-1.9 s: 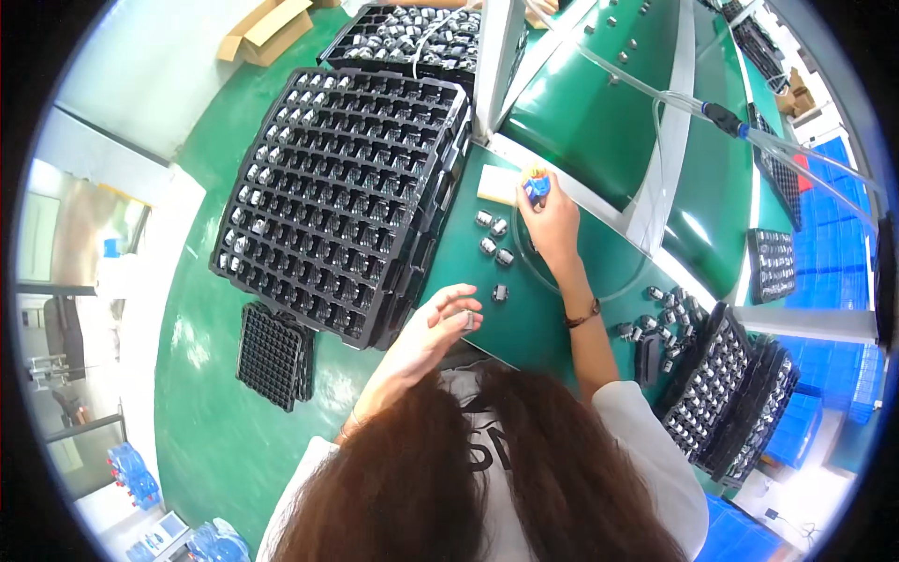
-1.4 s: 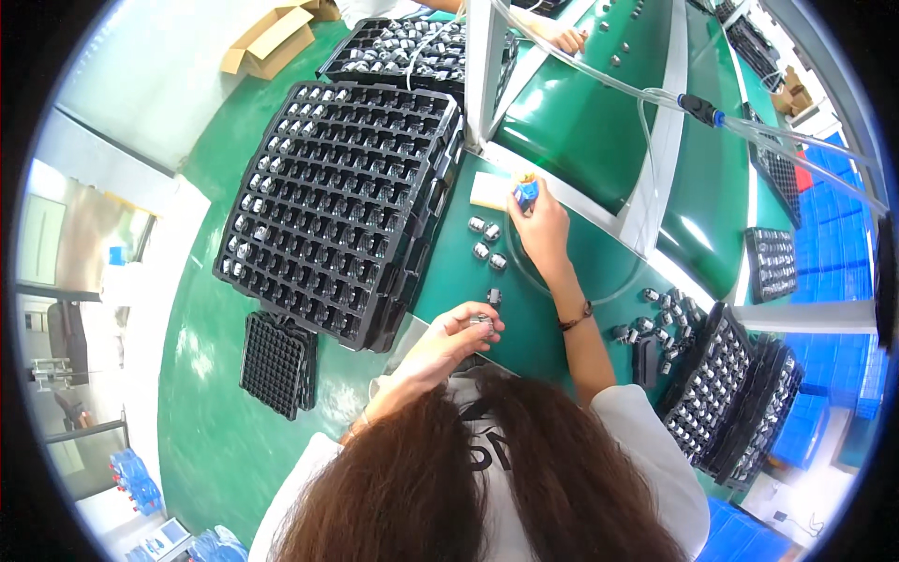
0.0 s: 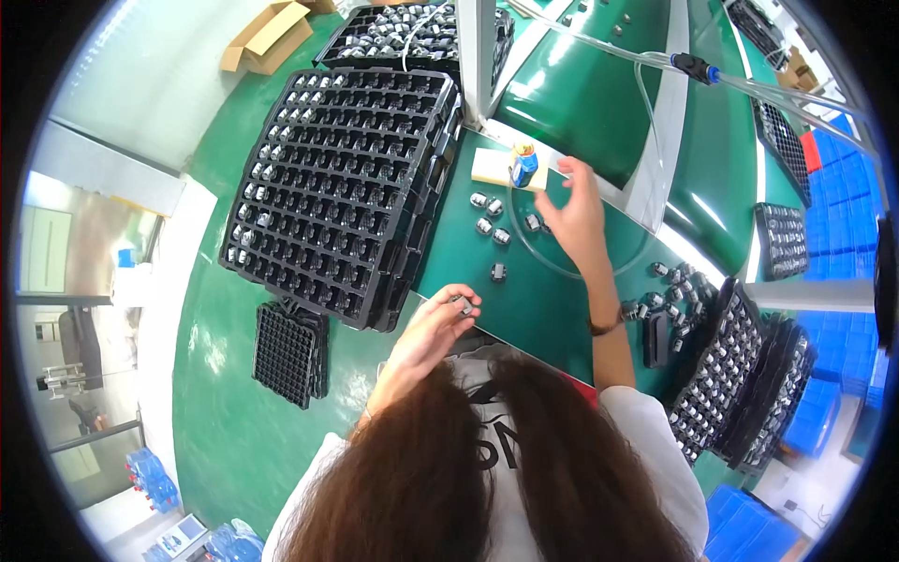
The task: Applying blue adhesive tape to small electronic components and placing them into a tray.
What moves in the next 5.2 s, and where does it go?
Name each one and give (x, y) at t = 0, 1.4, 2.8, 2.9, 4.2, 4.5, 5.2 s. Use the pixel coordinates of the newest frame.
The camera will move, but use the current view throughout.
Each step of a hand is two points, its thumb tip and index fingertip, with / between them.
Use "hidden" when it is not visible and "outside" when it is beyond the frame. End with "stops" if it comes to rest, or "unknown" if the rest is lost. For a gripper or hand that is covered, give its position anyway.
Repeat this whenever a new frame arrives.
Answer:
blue battery tester with socket: (523, 166) (574, 109) (521, 230) (519, 231) (521, 158) (532, 151) (597, 95)
small gray relay: (462, 306) (459, 282) (481, 238) (483, 238) hidden hidden (594, 71)
small gray relay: hidden hidden hidden hidden hidden (337, 193) (452, 209)
left hand: (462, 304)/(470, 296) (449, 279)/(465, 263) (489, 249)/(488, 225) (487, 250)/(486, 226) (258, 161)/(256, 161) (327, 192)/(345, 189) (465, 220)/(479, 208)
right hand: (546, 188)/(564, 166) (551, 108)/(564, 103) (517, 216)/(499, 213) (514, 219)/(497, 215) (522, 199)/(550, 167) (510, 160)/(531, 143) (578, 93)/(593, 91)

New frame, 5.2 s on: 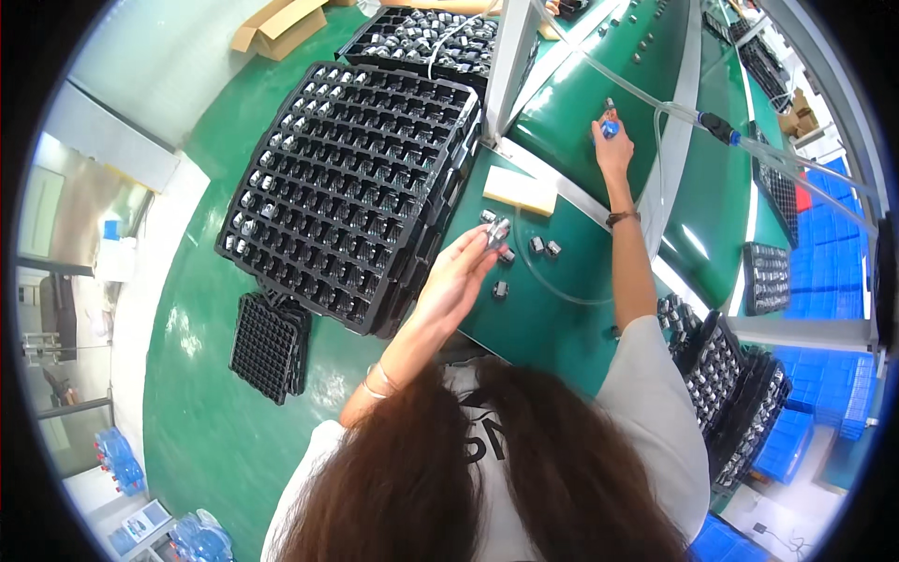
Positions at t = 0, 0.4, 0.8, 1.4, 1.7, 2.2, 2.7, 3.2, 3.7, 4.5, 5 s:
blue battery tester with socket: (610, 126) (574, 189) (545, 236) (547, 183) (551, 181) (536, 181) (598, 131) (603, 143) (533, 240) (548, 180) (537, 182)
small gray relay: (497, 232) (481, 235) (492, 256) hidden hidden hidden (613, 113) (586, 124) stops
small gray relay: hidden hidden hidden hidden (248, 196) (274, 171) (477, 250) (490, 232) (489, 249) hidden hidden
small gray relay: hidden hidden hidden hidden hidden hidden hidden hidden hidden (248, 219) (264, 210)
left hand: (480, 237)/(493, 226) (495, 229)/(503, 212) (503, 248)/(508, 229) (342, 210)/(339, 193) (269, 190)/(257, 181) (262, 171)/(270, 169) (454, 244)/(472, 231) (484, 233)/(492, 221) (499, 249)/(500, 233) (267, 213)/(254, 203) (273, 207)/(262, 201)
right hand: (592, 122)/(605, 123) (575, 168)/(565, 162) (540, 221)/(526, 216) (529, 179)/(540, 173) (527, 183)/(548, 171) (537, 215)/(566, 191) (580, 127)/(590, 126) (598, 133)/(599, 134) (525, 231)/(513, 224) (528, 184)/(551, 168) (547, 226)/(571, 211)

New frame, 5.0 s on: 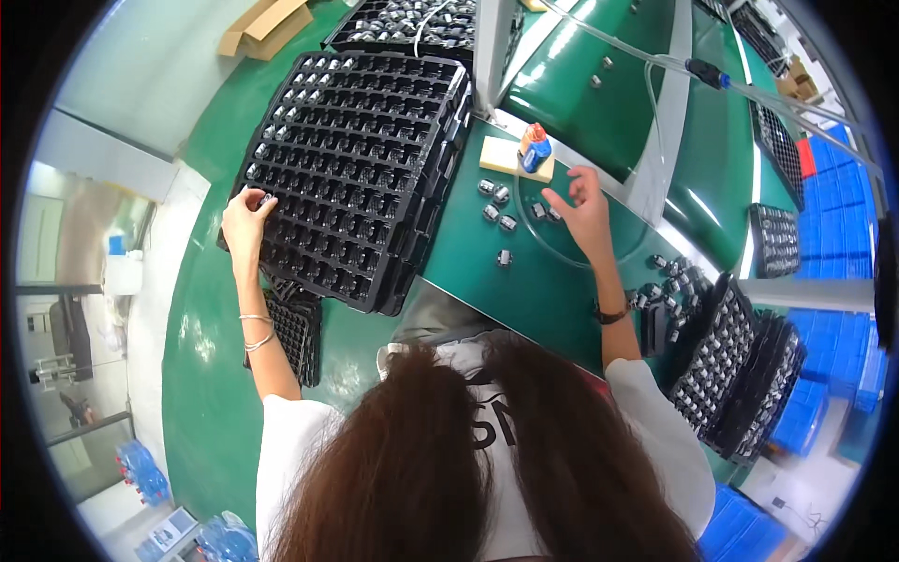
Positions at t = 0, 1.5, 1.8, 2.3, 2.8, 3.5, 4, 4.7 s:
blue battery tester with socket: (534, 149) (563, 171) (549, 197) (552, 213) (551, 216) (542, 147) (532, 148) (532, 148)
small gray relay: (263, 201) (492, 188) (501, 206) (503, 219) (502, 221) hidden hidden hidden
left hand: (271, 197)/(261, 193) (495, 200)/(499, 183) (507, 214)/(508, 193) (505, 226)/(509, 207) (510, 231)/(510, 209) (321, 206)/(322, 188) (257, 227)/(245, 218) (250, 218)/(241, 211)
right hand: (548, 192)/(572, 175) (572, 146)/(557, 138) (554, 180)/(531, 174) (568, 192)/(546, 183) (558, 202)/(543, 186) (529, 146)/(538, 140) (564, 153)/(581, 129) (551, 174)/(564, 158)

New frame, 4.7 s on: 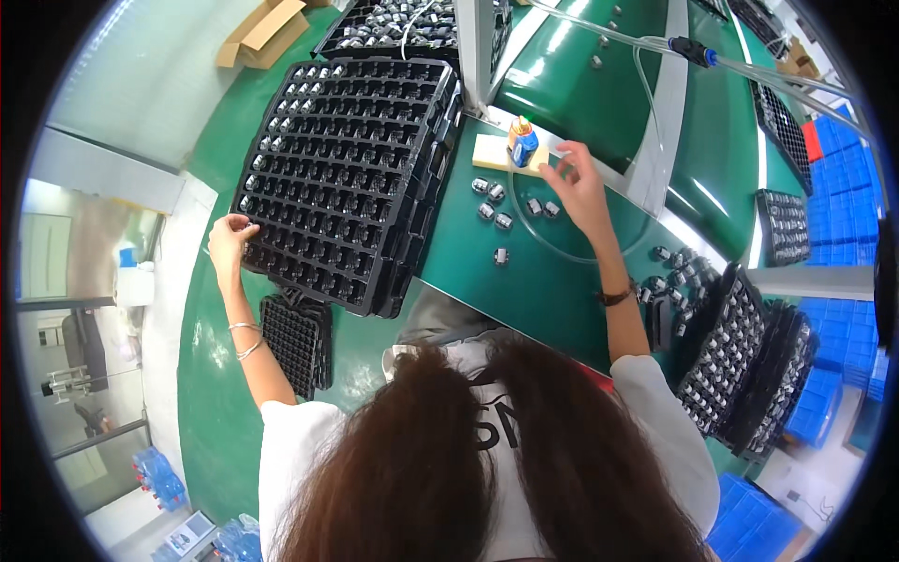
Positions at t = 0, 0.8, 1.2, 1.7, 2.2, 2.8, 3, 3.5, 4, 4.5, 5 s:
blue battery tester with socket: (523, 143) (603, 83) (614, 81) (533, 187) (542, 196) (541, 144) (537, 143) (528, 147) (533, 143) (602, 82) (555, 164)
small gray relay: hidden (597, 55) (586, 72) stops
small gray relay: (243, 225) (395, 209) (481, 190) (495, 198) (506, 206) hidden hidden hidden hidden (601, 61) (580, 74)
small gray relay: hidden hidden hidden hidden hidden hidden hidden hidden (288, 146) (470, 231) (499, 192)
left hand: (253, 226)/(245, 219) (374, 207)/(398, 190) (475, 192)/(484, 177) (501, 207)/(504, 184) (506, 217)/(508, 192) (393, 196)/(386, 171) (277, 193)/(272, 179) (264, 160)/(258, 156) (276, 146)/(287, 145) (451, 228)/(475, 215) (497, 202)/(500, 184)
right hand: (545, 169)/(559, 153) (587, 77)/(600, 75) (597, 76)/(610, 72) (536, 169)/(519, 166) (546, 175)/(528, 172) (525, 142)/(532, 136) (521, 142)/(533, 128) (534, 168)/(560, 145) (517, 154)/(543, 128) (585, 79)/(599, 78) (554, 144)/(540, 141)

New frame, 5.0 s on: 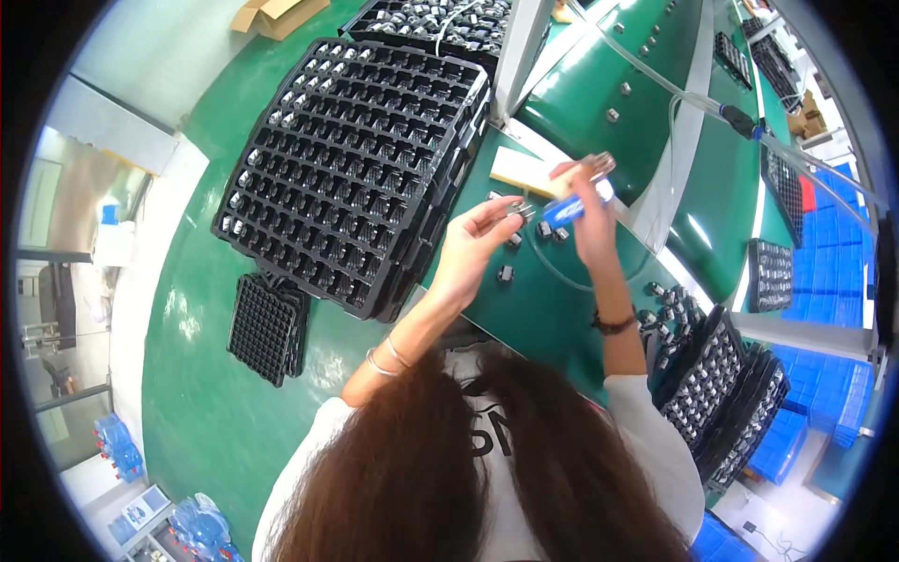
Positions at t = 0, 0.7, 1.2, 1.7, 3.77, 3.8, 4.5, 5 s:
blue battery tester with socket: (580, 192) (558, 197) (555, 162) (546, 161) (628, 113) (629, 112) (551, 225) (549, 192)
small gray relay: (520, 211) hidden hidden hidden (632, 91) (633, 90) (618, 105) (618, 105)
small gray relay: hidden hidden (324, 71) (333, 67) (474, 261) (477, 259) (514, 222) hidden
left hand: (518, 220)/(521, 202) (496, 228)/(490, 194) (337, 80)/(329, 70) (327, 62)/(330, 66) (461, 261)/(477, 249) (464, 258)/(479, 247) (509, 233)/(512, 215) (484, 221)/(473, 192)
right hand: (582, 173)/(568, 167) (544, 188)/(538, 184) (535, 168)/(567, 149) (550, 200)/(577, 174) (610, 110)/(626, 108) (612, 111)/(628, 108) (544, 217)/(534, 200) (530, 189)/(531, 184)

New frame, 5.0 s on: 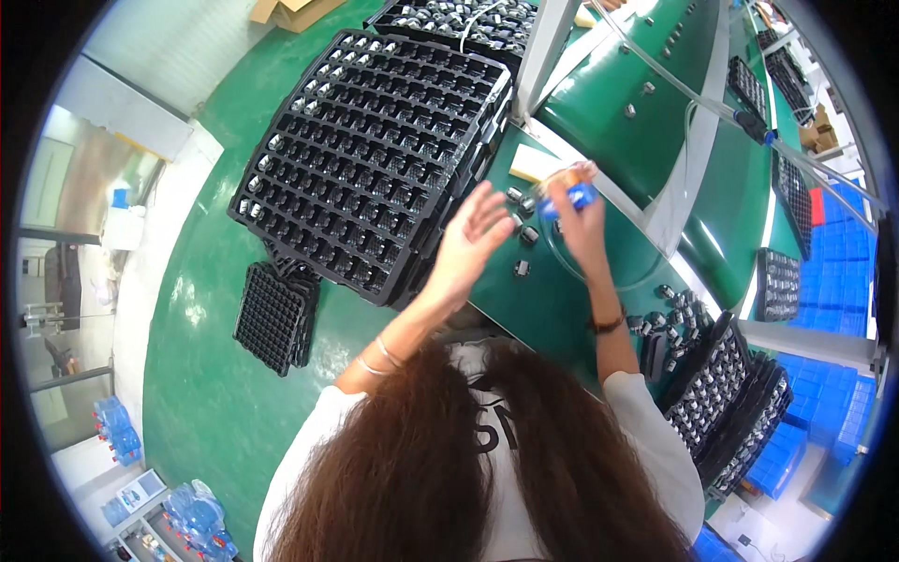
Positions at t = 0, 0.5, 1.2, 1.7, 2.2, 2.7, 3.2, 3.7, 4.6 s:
blue battery tester with socket: (567, 192) (572, 171) (587, 152) (641, 126) (583, 209) (563, 218) (577, 166) (567, 166) (568, 164)
small gray relay: hidden (383, 48) (426, 117) (521, 216) (547, 212) (531, 213) hidden hidden hidden
small gray relay: hidden hidden hidden hidden hidden hidden (379, 50) (418, 103) (522, 270)
left hand: (504, 217)/(493, 189) (393, 53)/(380, 44) (412, 102)/(427, 106) (508, 218)/(519, 203) (542, 221)/(543, 204) (528, 231)/(521, 200) (389, 58)/(378, 47) (379, 38)/(371, 38) (504, 259)/(523, 254)
right hand: (549, 188)/(550, 183) (547, 183)/(578, 161) (568, 147)/(582, 140) (622, 116)/(637, 116) (576, 196)/(564, 192) (558, 202)/(552, 197) (551, 167)/(572, 158) (555, 200)/(590, 178) (551, 166)/(573, 155)

